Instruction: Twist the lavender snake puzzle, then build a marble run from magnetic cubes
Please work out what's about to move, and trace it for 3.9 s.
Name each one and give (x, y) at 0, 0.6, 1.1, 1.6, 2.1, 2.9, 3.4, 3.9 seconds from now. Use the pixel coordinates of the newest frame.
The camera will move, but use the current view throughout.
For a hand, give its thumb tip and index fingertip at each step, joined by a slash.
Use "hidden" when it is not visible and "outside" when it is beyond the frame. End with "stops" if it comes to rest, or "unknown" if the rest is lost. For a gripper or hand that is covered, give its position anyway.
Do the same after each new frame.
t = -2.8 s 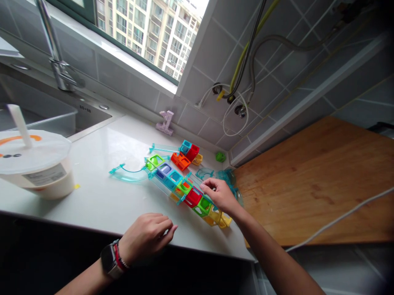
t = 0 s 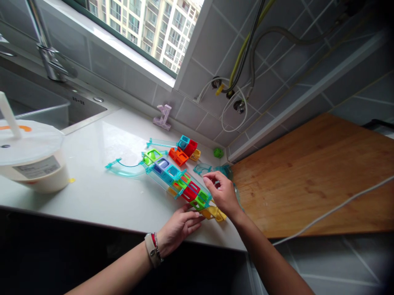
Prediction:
left hand: (201, 216)/(200, 203) (184, 230)/(186, 227) (180, 241)/(178, 236) (178, 246)/(178, 241) (179, 256)/(182, 250) outside/(203, 255) (183, 269)/(194, 244) (159, 212)/(150, 219)
right hand: (207, 179)/(204, 181) (194, 234)/(189, 232) (192, 232)/(186, 228) (191, 230)/(187, 228) (191, 229)/(186, 227) outside/(171, 285) (242, 250)/(227, 253) (201, 155)/(202, 152)

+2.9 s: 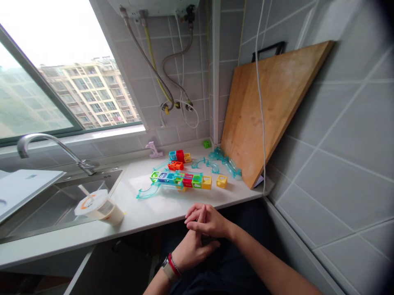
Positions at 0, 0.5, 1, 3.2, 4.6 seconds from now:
left hand: (216, 245)/(207, 208) (193, 218)/(195, 204) (175, 203)/(173, 210) unknown
right hand: (189, 230)/(186, 225) (206, 186)/(209, 195) (184, 156)/(185, 153) (226, 167)/(229, 162) (153, 163)/(158, 155)

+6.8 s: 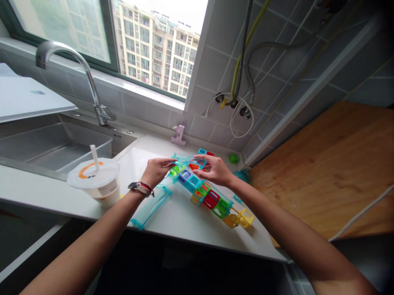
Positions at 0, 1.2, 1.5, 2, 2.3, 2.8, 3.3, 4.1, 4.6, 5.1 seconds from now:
yellow magnetic cube: (246, 218) (246, 218) (246, 218) (246, 218) (246, 218) (246, 218) (246, 215) (249, 201) stops
translucent teal curved slide track: (188, 161) (188, 168) (188, 168) (189, 169) (187, 169) (191, 167) (190, 168) (189, 168) (190, 168) (188, 161)
right hand: (194, 173)/(193, 159) (203, 175)/(199, 167) (205, 175)/(202, 167) (207, 178)/(205, 170) (228, 179)/(226, 170) (258, 207)/(255, 200) (248, 223)/(249, 211) (249, 202)/(251, 199) (243, 189)/(245, 178) (204, 195)/(205, 179)

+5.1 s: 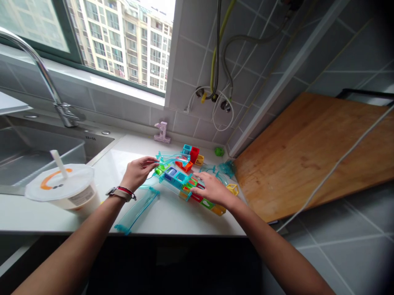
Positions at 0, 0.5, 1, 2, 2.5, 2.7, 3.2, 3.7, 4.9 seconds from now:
yellow magnetic cube: (232, 189) (232, 189) (232, 189) (232, 189) (241, 191) (242, 192) (241, 190) (241, 190) (212, 230)
translucent teal curved slide track: (172, 159) (159, 144) (163, 141) (148, 189) (144, 186) (146, 187) (151, 184) (150, 179) (146, 184)
left hand: (160, 165)/(159, 162) (159, 161)/(154, 162) (156, 160)/(152, 161) (156, 205)/(155, 208) (155, 203)/(156, 207) (155, 203)/(154, 209) (156, 203)/(155, 204) (154, 202)/(152, 203) (153, 203)/(153, 202)
right hand: (191, 190)/(191, 175) (191, 190)/(190, 177) (195, 187)/(197, 171) (232, 194)/(237, 186) (237, 195)/(245, 192) (237, 194)/(242, 192) (238, 193)/(241, 189) (238, 193)/(241, 190) (215, 240)/(220, 213)

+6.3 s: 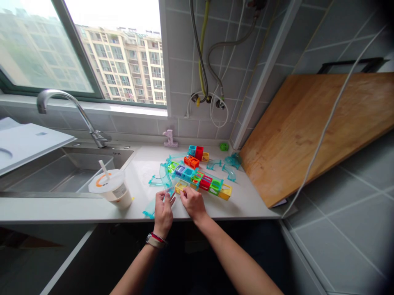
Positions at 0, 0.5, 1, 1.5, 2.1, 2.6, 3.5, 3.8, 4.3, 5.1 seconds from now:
yellow magnetic cube: (180, 188) (181, 186) (181, 187) (185, 192) (191, 200) (202, 195) (200, 196) (201, 193) stops
translucent teal curved slide track: (161, 181) (162, 184) (159, 165) (190, 150) (168, 167) (170, 166) (178, 170) (179, 171) (184, 171) (216, 206)
left hand: (169, 193)/(168, 194) (172, 190)/(173, 192) (165, 185)/(166, 184) (185, 168)/(184, 169) (171, 186)/(170, 186) (170, 184)/(168, 183) (170, 188)/(169, 186) (171, 188)/(171, 186) (174, 187)/(174, 184) (199, 210)/(200, 210)
right hand: (182, 192)/(181, 194) (208, 171)/(205, 171) (182, 204)/(182, 188) (183, 195)/(182, 190) (192, 206)/(193, 206) (204, 200)/(201, 198) (202, 195)/(200, 195) (204, 196)/(205, 195) (205, 200)/(212, 209) (226, 212)/(229, 201)

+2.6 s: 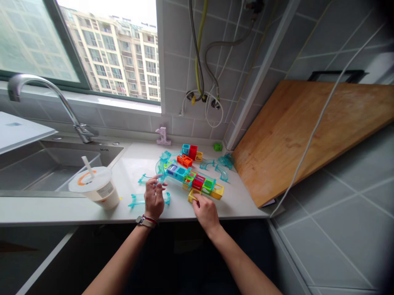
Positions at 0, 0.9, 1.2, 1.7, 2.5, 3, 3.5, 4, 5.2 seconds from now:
translucent teal curved slide track: (162, 165) (170, 169) (171, 171) (177, 170) (208, 206) (227, 217) (224, 215) (200, 194) (189, 192)
left hand: (161, 184)/(160, 182) (161, 188)/(161, 185) (162, 188)/(162, 186) (166, 187)/(166, 183) (190, 211)/(192, 211) (200, 197)/(189, 195) (198, 197)/(189, 194) (188, 203)/(185, 188) (180, 186)/(173, 173)
right hand: (196, 200)/(193, 198) (194, 195)/(192, 194) (196, 196)/(197, 195) (197, 200)/(203, 210) (218, 213)/(221, 201) (238, 203)/(234, 201) (236, 201)/(235, 193) (217, 194)/(219, 183) (200, 209)/(203, 194)

